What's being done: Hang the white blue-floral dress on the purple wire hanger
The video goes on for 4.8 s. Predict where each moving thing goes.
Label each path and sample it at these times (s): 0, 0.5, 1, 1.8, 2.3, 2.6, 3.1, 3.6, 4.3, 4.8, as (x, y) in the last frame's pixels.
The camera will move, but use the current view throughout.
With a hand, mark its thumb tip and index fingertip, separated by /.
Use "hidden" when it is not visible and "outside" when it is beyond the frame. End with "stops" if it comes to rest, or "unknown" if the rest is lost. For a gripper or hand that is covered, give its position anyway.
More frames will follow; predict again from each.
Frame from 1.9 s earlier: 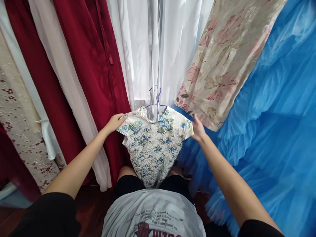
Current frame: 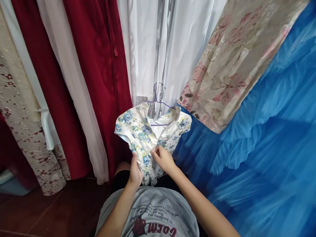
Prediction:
white blue-floral dress: (152, 140) (150, 143) (153, 141) (154, 142) (157, 144) (160, 146) (167, 162) (162, 142) (152, 136) (157, 137)
purple wire hanger: (156, 105) (156, 105) (156, 105) (156, 105) (156, 105) (156, 105) (156, 105) (156, 105) (156, 105) (151, 93)
left hand: (140, 150)/(144, 145) (134, 151)/(128, 147) (157, 163)/(156, 162) (157, 107)/(158, 109) (127, 118)/(129, 121) (152, 131)/(152, 134) (165, 149)/(166, 153) (145, 133)/(137, 139) (130, 103)/(131, 100) (142, 101)/(138, 105)
right hand: (153, 150)/(155, 153) (159, 155)/(159, 158) (157, 127)/(160, 128) (159, 112)/(160, 116) (155, 132)/(157, 135) (161, 145)/(162, 142) (173, 148)/(169, 146) unknown

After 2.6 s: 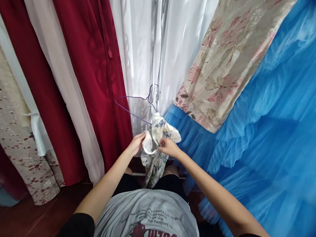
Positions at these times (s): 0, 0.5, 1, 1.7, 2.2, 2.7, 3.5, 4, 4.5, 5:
white blue-floral dress: (157, 148) (164, 164) (159, 144) (149, 138) (154, 139) (114, 163) (154, 141) (153, 146) (152, 142) (152, 143)
purple wire hanger: (145, 105) (145, 105) (145, 105) (145, 105) (146, 96) (123, 112) (165, 97) (158, 106) stops
left hand: (149, 133)/(149, 136) (162, 151)/(164, 155) (142, 136)/(134, 142) (126, 105)/(126, 103) (138, 104)/(134, 107) (133, 93)/(140, 111) unknown
right hand: (158, 147)/(159, 144) (170, 150)/(166, 148) unknown

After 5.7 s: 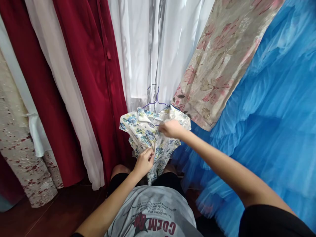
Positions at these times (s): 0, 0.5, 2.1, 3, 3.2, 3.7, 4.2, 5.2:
white blue-floral dress: (153, 140) (153, 142) (160, 155) (145, 162) (150, 154) (146, 144) (140, 144) (155, 141)
left hand: (155, 155)/(155, 157) (154, 123)/(156, 118) (167, 134)/(168, 133) (117, 147)/(112, 154) (126, 152)/(124, 152) (123, 123)/(128, 121) (129, 111)/(132, 112) (134, 109)/(135, 111)
right hand: (161, 129)/(163, 132) (161, 113)/(162, 117) (155, 140)/(151, 143) (160, 149)/(164, 152) (164, 128)/(164, 123) (170, 129)/(168, 130) (164, 133)/(160, 134) unknown

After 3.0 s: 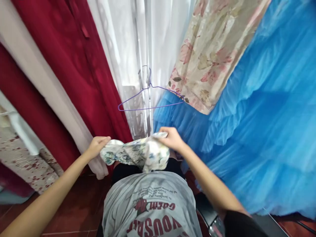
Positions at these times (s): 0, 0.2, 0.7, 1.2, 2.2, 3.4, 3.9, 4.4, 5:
white blue-floral dress: (141, 153) (146, 144) (141, 135) (134, 135) (150, 131) hidden hidden (143, 130) (146, 133)
purple wire hanger: (151, 92) (151, 92) (151, 92) (151, 92) (147, 92) hidden hidden (138, 90) (138, 90)
left hand: (110, 140)/(106, 148) (120, 145)/(118, 145) (113, 115)/(118, 112) (117, 101)/(121, 102) (124, 98)/(125, 101) unknown
right hand: (155, 139)/(159, 141) (159, 116)/(158, 111) (165, 117)/(163, 118) (158, 122)/(155, 123) unknown

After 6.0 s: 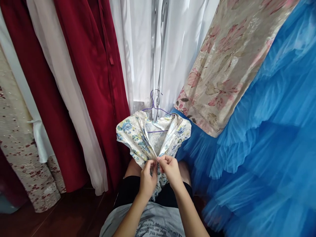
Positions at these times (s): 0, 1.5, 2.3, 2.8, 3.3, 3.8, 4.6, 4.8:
white blue-floral dress: (154, 148) (150, 149) (159, 166) (181, 188) (163, 155) (154, 156) (151, 149) (155, 147)
left hand: (157, 166)/(158, 165) (129, 102)/(130, 104) (159, 151)/(160, 155) (168, 184)/(166, 182) (149, 153)/(138, 157) (132, 148)/(126, 153) (135, 110)/(129, 115) (136, 107)/(134, 110)
right hand: (157, 157)/(160, 165) (155, 135)/(158, 140) (156, 163)/(156, 153) (196, 174)/(184, 163) (184, 122)/(185, 123) (173, 117)/(172, 116) (179, 123)/(179, 125) (182, 111)/(182, 113)

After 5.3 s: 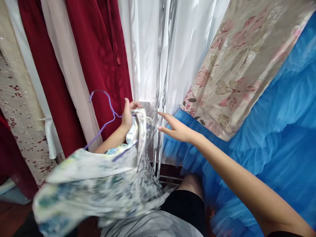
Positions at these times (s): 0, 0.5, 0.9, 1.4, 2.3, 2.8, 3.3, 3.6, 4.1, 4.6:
white blue-floral dress: (111, 184) (165, 150) (160, 153) (158, 153) (158, 147) (162, 152) (160, 145) (173, 155) (166, 183) (173, 197)
purple wire hanger: (115, 120) (178, 97) (164, 109) (170, 110) stops
left hand: (128, 97)/(139, 109) (136, 112)/(147, 121) (143, 144)/(142, 137) (144, 154)/(143, 152) (161, 178)/(166, 175) (167, 116)/(167, 119) (126, 129)/(124, 132) (151, 148)/(152, 149) (168, 153)/(173, 149) (144, 181)/(137, 177)
right hand: (158, 127)/(156, 117) (208, 115)/(207, 120) (196, 120)/(194, 123) (156, 160)/(159, 168) (170, 110)/(171, 113) (168, 120)/(167, 124) (159, 145)/(158, 150) (192, 156)/(189, 159) (174, 161)/(165, 161) (212, 227)/(210, 214)

